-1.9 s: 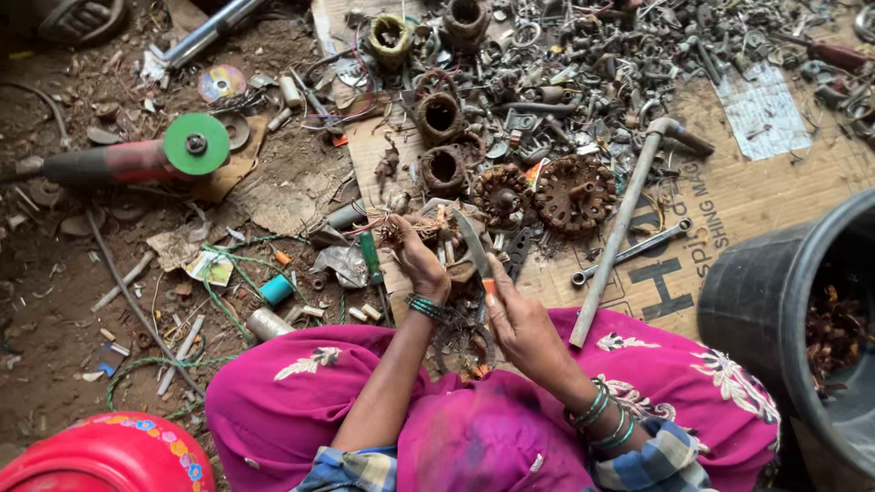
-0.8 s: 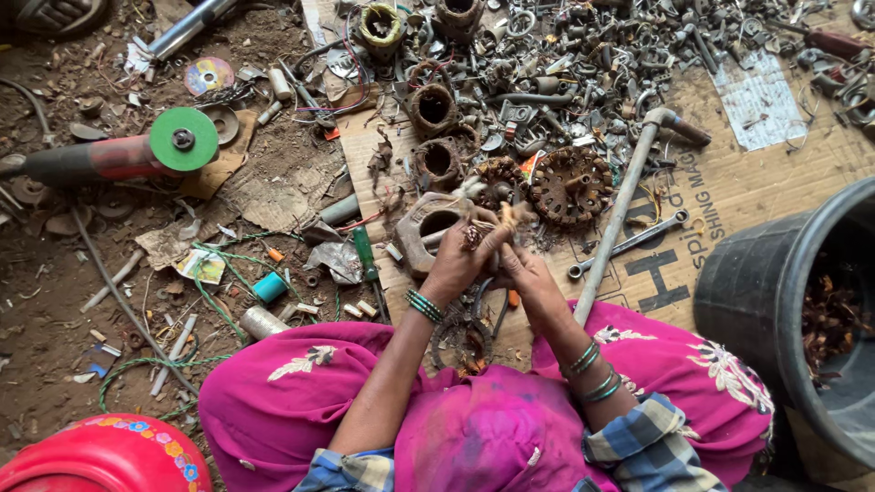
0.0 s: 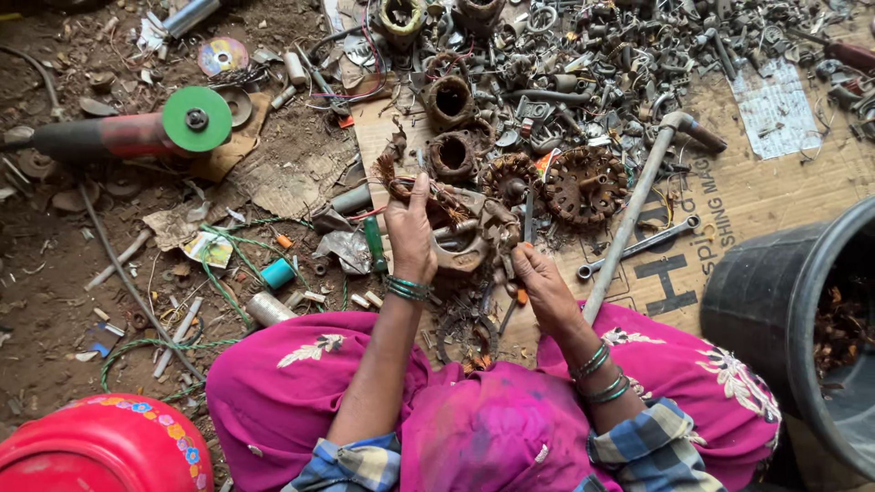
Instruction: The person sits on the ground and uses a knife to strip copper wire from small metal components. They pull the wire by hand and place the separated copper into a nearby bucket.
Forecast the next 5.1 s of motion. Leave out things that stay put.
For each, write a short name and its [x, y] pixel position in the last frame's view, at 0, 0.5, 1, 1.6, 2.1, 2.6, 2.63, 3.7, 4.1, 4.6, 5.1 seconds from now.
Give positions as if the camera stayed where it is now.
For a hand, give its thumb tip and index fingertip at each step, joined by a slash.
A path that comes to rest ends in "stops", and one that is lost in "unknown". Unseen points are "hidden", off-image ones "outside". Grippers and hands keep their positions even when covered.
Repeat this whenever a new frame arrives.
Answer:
copper wire bundle: [444, 208] [468, 203] [483, 214] [488, 228] [499, 224] [519, 228] [519, 228] [518, 227] [517, 227] [505, 216] [512, 220]
left hand: [418, 180]/[420, 201] [446, 181]/[447, 181] [474, 197]/[480, 212] [489, 217]/[492, 223] [493, 210]/[504, 224] [527, 256]/[522, 247] [527, 256]/[524, 248] [526, 240]/[529, 251] [527, 240]/[525, 233] [499, 217]/[510, 231] [510, 220]/[515, 242]
right hand: [515, 250]/[500, 263] [562, 225]/[546, 227] [583, 219]/[570, 229] [519, 236]/[535, 209] [563, 223]/[553, 222] [564, 221]/[557, 216] [565, 220]/[557, 213] [549, 233]/[541, 226] [538, 234]/[536, 227] [540, 234]/[530, 226] [546, 229]/[538, 223]

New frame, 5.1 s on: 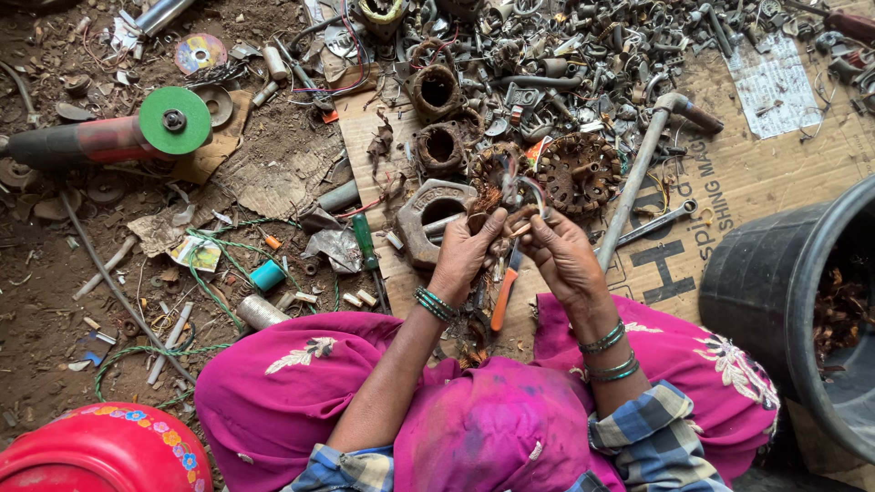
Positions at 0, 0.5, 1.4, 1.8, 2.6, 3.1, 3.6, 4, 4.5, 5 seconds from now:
copper wire bundle: [503, 212] [521, 219] [503, 227] [501, 224] [475, 212] [466, 208] [450, 234] [475, 283] [513, 285] [529, 307]
left hand: [500, 212]/[506, 234] [527, 244]/[533, 253] [505, 227]/[507, 243] [507, 232]/[512, 245] [465, 191]/[479, 216] [457, 201]/[470, 209] [473, 239]/[475, 241] [453, 267]/[485, 253] [464, 290]/[521, 274] [527, 346]/[519, 324]
right hand: [538, 220]/[530, 213] [554, 209]/[552, 208] [525, 233]/[516, 223] [524, 240]/[519, 231] [540, 217]/[531, 220] [584, 202]/[584, 205] [601, 235]/[590, 239] [574, 293]/[572, 283] [510, 313]/[516, 293] [529, 344]/[535, 320]

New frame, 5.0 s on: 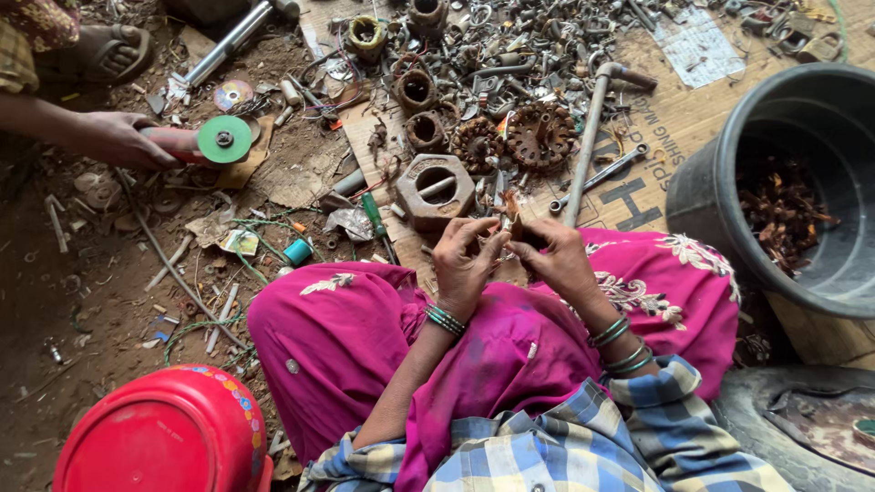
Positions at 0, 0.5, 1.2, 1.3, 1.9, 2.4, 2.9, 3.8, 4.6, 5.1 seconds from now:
copper wire bundle: [507, 221] [497, 237] [512, 236] [513, 234] [641, 229] [756, 180] hidden hidden hidden hidden
wire tangle with white sleeves: hidden hidden hidden hidden [472, 246] [472, 246] [480, 234] [473, 203] [517, 181] [502, 197]
left hand: [504, 235]/[494, 218] [483, 230]/[480, 223] [502, 231]/[488, 208] [525, 242]/[506, 205] [326, 200]/[318, 165] [445, 168]/[455, 166] [485, 205]/[487, 195] [457, 147]/[464, 148] [476, 158]/[485, 149] [480, 159]/[482, 170]
right hand: [510, 245]/[513, 229] [508, 257]/[500, 243] [530, 254]/[523, 247] [523, 263]/[519, 248] [612, 225]/[613, 202] [648, 104]/[639, 100] [505, 183]/[506, 180] [489, 187]/[493, 179] [538, 129]/[523, 138] [511, 152]/[508, 168]

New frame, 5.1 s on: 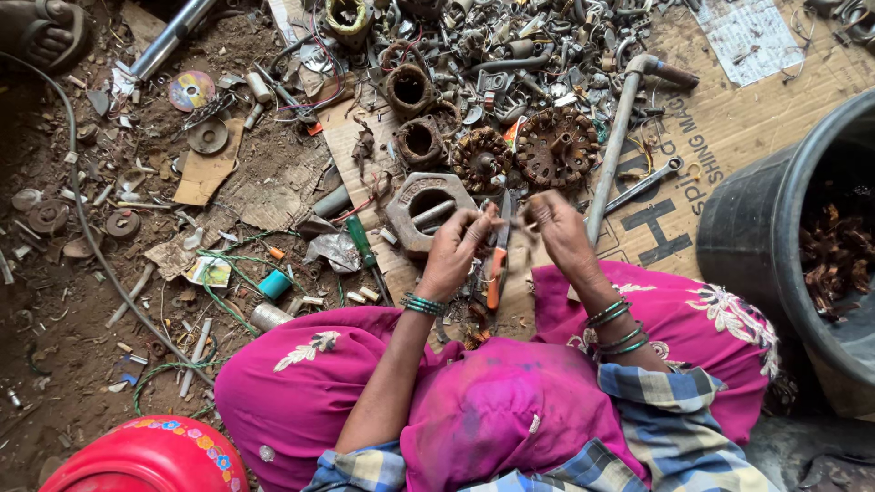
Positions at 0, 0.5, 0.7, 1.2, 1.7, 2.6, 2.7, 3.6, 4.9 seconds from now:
wire tangle with white sleeves: [511, 225] [477, 230] [473, 227] [463, 238] [456, 246] [434, 243] [428, 239] [464, 235] [480, 250]
left hand: [488, 223]/[490, 229] [471, 214]/[472, 229] [466, 212]/[469, 226] [460, 230]/[466, 235] [446, 239]/[459, 241] [428, 233]/[437, 231] [422, 233]/[438, 237] [478, 256]/[476, 246] [509, 271]/[493, 278]
right hand: [526, 204]/[521, 215] [485, 241]/[479, 249] [479, 241]/[478, 254] [468, 257]/[472, 258] [468, 279]/[476, 290] [462, 272]/[470, 282] [472, 261]/[475, 276] [504, 250]/[496, 248] [511, 228]/[515, 256]

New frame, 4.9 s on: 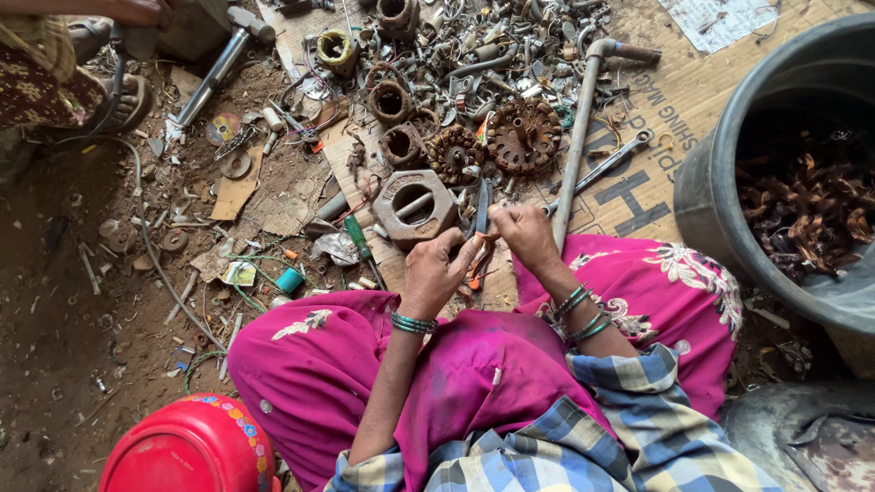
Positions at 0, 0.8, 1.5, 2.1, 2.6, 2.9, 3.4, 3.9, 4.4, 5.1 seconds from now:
wire tangle with white sleeves: [484, 243] [515, 234] [484, 245] [457, 237] [483, 252] [503, 250] [500, 258] [491, 256] [505, 246] [506, 251]
left hand: [476, 239]/[466, 250] [523, 279]/[520, 278] [492, 251]/[488, 241] [452, 239]/[448, 234] [467, 263]/[463, 226] [479, 256]/[490, 226] [491, 269]/[485, 256] [494, 274]/[483, 263] [511, 255]/[499, 265] [511, 274]/[488, 278]
right hand: [492, 209]/[503, 238] [531, 192]/[525, 208] [510, 211]/[501, 237] [487, 218]/[480, 247] [500, 223]/[504, 247] [508, 226]/[505, 244] [494, 224]/[499, 247] [495, 227]/[498, 246] [512, 190]/[513, 231] [503, 198]/[516, 232]

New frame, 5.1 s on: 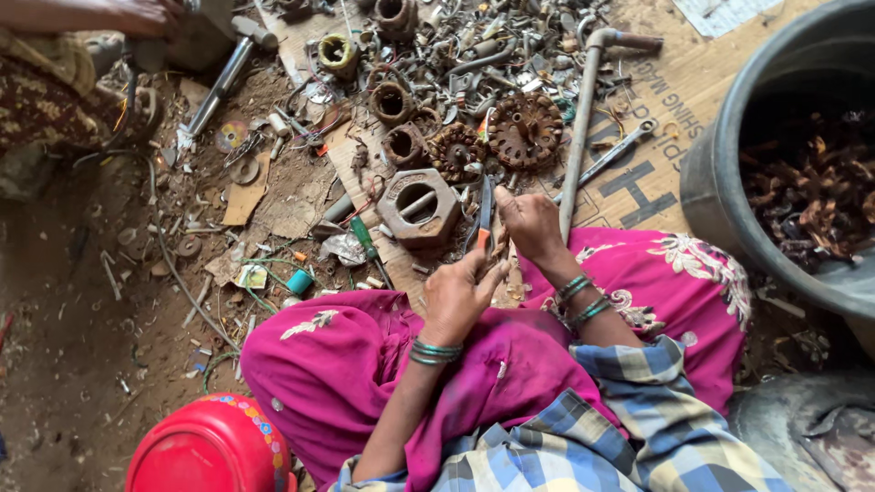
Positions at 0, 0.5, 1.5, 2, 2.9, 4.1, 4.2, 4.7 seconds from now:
wire tangle with white sleeves: [502, 246] [448, 243] [448, 245] [442, 230] [430, 241] [462, 215] [476, 233] [469, 232]
left hand: [507, 269]/[485, 274] [464, 253]/[457, 254] [441, 247]/[437, 250] [431, 254]/[420, 257] [405, 219]/[415, 219] [415, 244]/[398, 204] [457, 253]/[454, 215] [463, 239]/[458, 232]
right hand: [498, 192]/[513, 226] [463, 227]/[479, 250] [475, 234]/[487, 251] [470, 231]/[475, 216] [456, 260]/[464, 245] [507, 202]/[506, 228] [496, 213]/[500, 236] [481, 232]/[473, 239]

